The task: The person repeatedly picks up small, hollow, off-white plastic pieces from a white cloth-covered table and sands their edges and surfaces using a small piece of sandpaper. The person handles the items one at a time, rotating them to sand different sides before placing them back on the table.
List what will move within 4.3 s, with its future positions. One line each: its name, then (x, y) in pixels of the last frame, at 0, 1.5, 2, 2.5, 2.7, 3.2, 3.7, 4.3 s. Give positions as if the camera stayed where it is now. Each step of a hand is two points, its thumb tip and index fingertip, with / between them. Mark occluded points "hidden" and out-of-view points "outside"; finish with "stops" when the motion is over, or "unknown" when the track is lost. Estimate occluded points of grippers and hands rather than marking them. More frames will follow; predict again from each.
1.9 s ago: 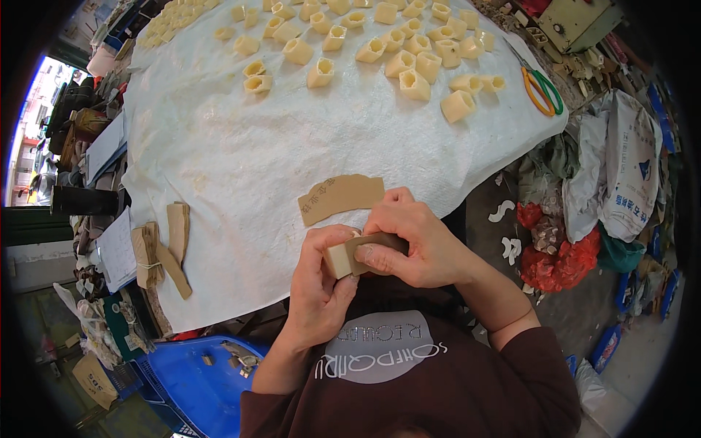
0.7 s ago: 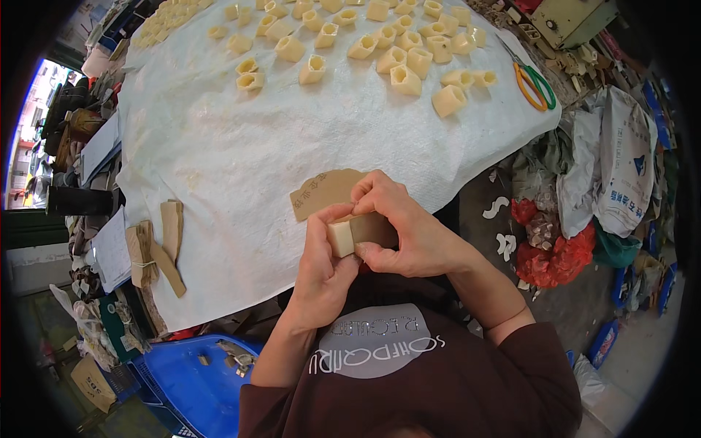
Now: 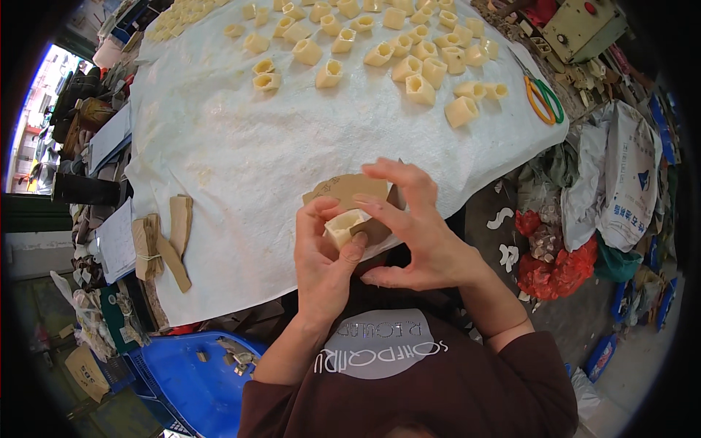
hollow off-white plastic heel piece: (346, 227) (367, 242) (369, 254) (355, 232) (360, 238) (371, 240) (367, 233) (371, 241)
brown curved wrapping strip: (376, 228) (414, 208) (404, 225) (390, 226) (390, 233) (399, 226) (384, 240) (376, 235)
left hand: (361, 234)/(334, 202) (398, 285)/(347, 208) (383, 275)/(360, 237) (385, 247)/(343, 205) (376, 256)/(350, 222) (386, 255)/(362, 213) (384, 251)/(359, 209) (390, 253)/(373, 215)
right hand: (374, 259)/(355, 207) (392, 229)/(387, 218) (389, 237)/(395, 227) (384, 233)/(399, 221) (390, 230)/(398, 223) (394, 236)/(400, 228) (393, 233)/(396, 225) (380, 263)/(396, 242)

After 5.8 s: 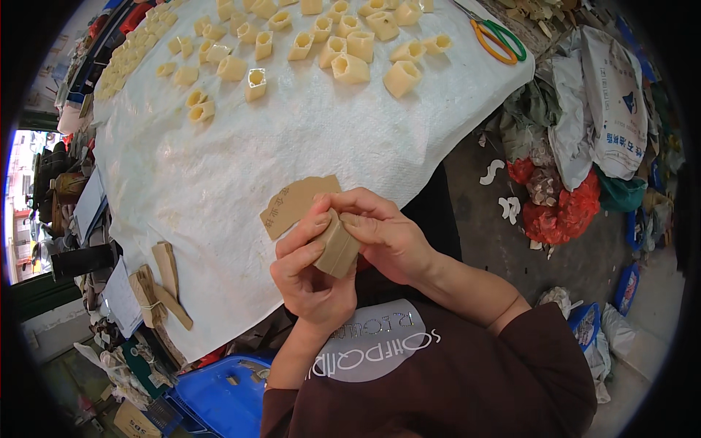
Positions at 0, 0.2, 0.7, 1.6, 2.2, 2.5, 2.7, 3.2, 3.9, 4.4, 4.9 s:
hollow off-white plastic heel piece: (337, 245) (325, 236) (330, 236) (326, 235) (331, 237) (323, 233) (334, 246) (338, 239) (327, 249) (332, 251) (334, 250)
brown curved wrapping strip: (340, 250) (325, 238) (331, 238) (327, 235) (330, 240) (317, 235) (336, 246) (343, 223) (340, 233) (338, 240) (350, 260)
left hand: (365, 252)/(318, 245) (353, 238)/(306, 240) (357, 233)/(314, 236) (351, 230)/(305, 228) (349, 263)/(311, 217) (324, 265)/(308, 207) (331, 274)/(326, 197) (345, 272)/(338, 199) (332, 254)/(346, 222) (308, 236)/(329, 200) (300, 227)/(333, 195)
right hand: (347, 221)/(317, 202) (352, 216)/(323, 199) (344, 219)/(323, 213) (333, 257)/(321, 202) (355, 242)/(332, 209) (365, 236)/(333, 205) (354, 257)/(318, 216) (336, 245)/(319, 225) (337, 251)/(320, 232) (339, 268)/(325, 232) (338, 260)/(326, 235)

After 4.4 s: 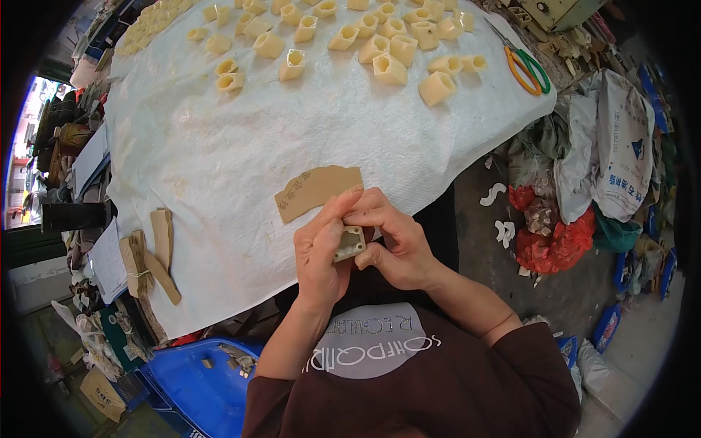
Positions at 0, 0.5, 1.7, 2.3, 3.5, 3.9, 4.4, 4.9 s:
hollow off-white plastic heel piece: (349, 242) (352, 240) (352, 230) (357, 190) (347, 221) (343, 220) (346, 236) (371, 266)
brown curved wrapping strip: (357, 231) (366, 253) (357, 243) (374, 188) (345, 207) (342, 208) (346, 219) (362, 280)
left hand: (329, 223)/(353, 191) (321, 213)/(357, 187) (315, 223)/(330, 172) (328, 229)/(294, 170) (322, 224)/(349, 190) (328, 225)/(333, 190) (344, 240)/(349, 211) (359, 264)/(373, 216)
right hand: (354, 260)/(347, 221) (354, 252)/(349, 223) (355, 240)/(341, 223) (359, 221)/(356, 166) (366, 224)/(352, 205) (360, 223)/(346, 202) (375, 217)/(363, 197) (361, 240)/(364, 250)

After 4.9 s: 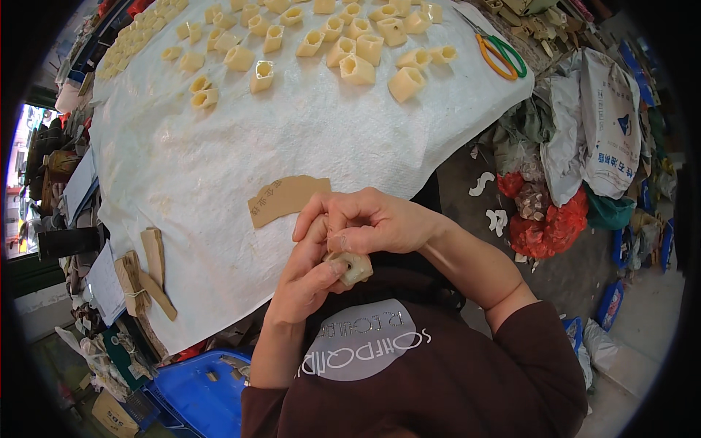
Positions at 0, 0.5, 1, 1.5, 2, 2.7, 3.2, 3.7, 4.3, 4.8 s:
hollow off-white plastic heel piece: (352, 268) (347, 251) (342, 241) (329, 235) (310, 246) (235, 368) hidden hidden hidden hidden
brown curved wrapping strip: (343, 283) (333, 240) (342, 225) (328, 222) (305, 234) (235, 368) hidden hidden hidden hidden
hollow off-white plastic heel piece: (262, 77) (262, 77) (262, 77) (262, 77) (262, 77) (262, 77) (262, 77) (262, 77) (212, 103) (300, 258)
brown curved wrapping strip: (287, 197) (287, 197) (287, 197) (287, 197) (287, 197) (270, 202) (279, 181) (412, 123) (370, 166) (329, 256)
left hand: (338, 267)/(351, 218) (335, 249)/(352, 216) (319, 229)/(349, 210) (301, 226)/(329, 203) (274, 252)/(310, 223) (234, 365)/(226, 367) (242, 268)/(238, 251) (267, 111)/(261, 86) (212, 112)/(201, 87) (316, 273)/(299, 233)
right hand: (337, 243)/(342, 253) (348, 227)/(329, 234) (358, 219)/(319, 219) (345, 218)/(313, 215) (319, 244)/(301, 223) (289, 209)/(285, 198) (298, 186)/(295, 177) (421, 114)/(424, 101) (375, 167)/(375, 150) (321, 263)/(330, 247)

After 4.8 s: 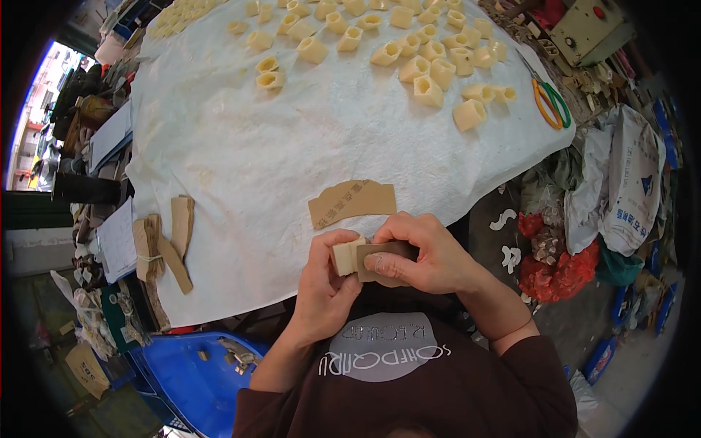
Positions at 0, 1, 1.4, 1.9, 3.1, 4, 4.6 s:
hollow off-white plastic heel piece: (347, 257) (357, 262) (363, 260) (355, 246) (357, 256) (360, 243) (365, 263)
brown curved wrapping strip: (383, 261) (388, 247) (396, 246) (391, 240) (407, 228) (398, 232) (392, 241)
left hand: (357, 275)/(352, 233) (362, 274)/(360, 237) (363, 270)/(368, 233) (374, 267)/(363, 223) (373, 281)/(364, 258) (389, 260)/(338, 211) (385, 278)/(369, 242)
right hand: (372, 266)/(382, 252) (378, 252)/(387, 239) (387, 255)/(395, 239) (384, 259)/(388, 218) (388, 247)/(373, 230) (388, 238)/(392, 226) (386, 253)/(392, 245)

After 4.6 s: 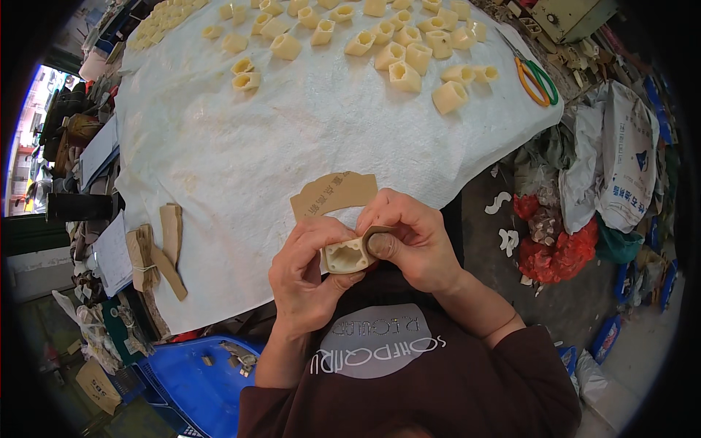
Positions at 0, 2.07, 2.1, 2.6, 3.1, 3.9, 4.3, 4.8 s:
hollow off-white plastic heel piece: (346, 257) (348, 245) (350, 244) (359, 258) (357, 244) (360, 239) (353, 236) (342, 221)
brown curved wrapping strip: (372, 233) (349, 248) (351, 247) (360, 261) (357, 246) (360, 240) (356, 235) (343, 223)
left hand: (369, 272)/(349, 236) (367, 252)/(340, 228) (368, 253)/(340, 229) (383, 259)/(349, 246) (384, 240)/(341, 238) (385, 235)/(348, 232) (381, 233)/(342, 226) (363, 229)/(326, 204)
right hand: (367, 246)/(373, 237) (364, 242)/(374, 237) (365, 242)/(374, 236) (380, 246)/(358, 209) (378, 232)/(353, 193) (375, 238)/(355, 201) (361, 257)/(354, 201) (377, 251)/(370, 190)

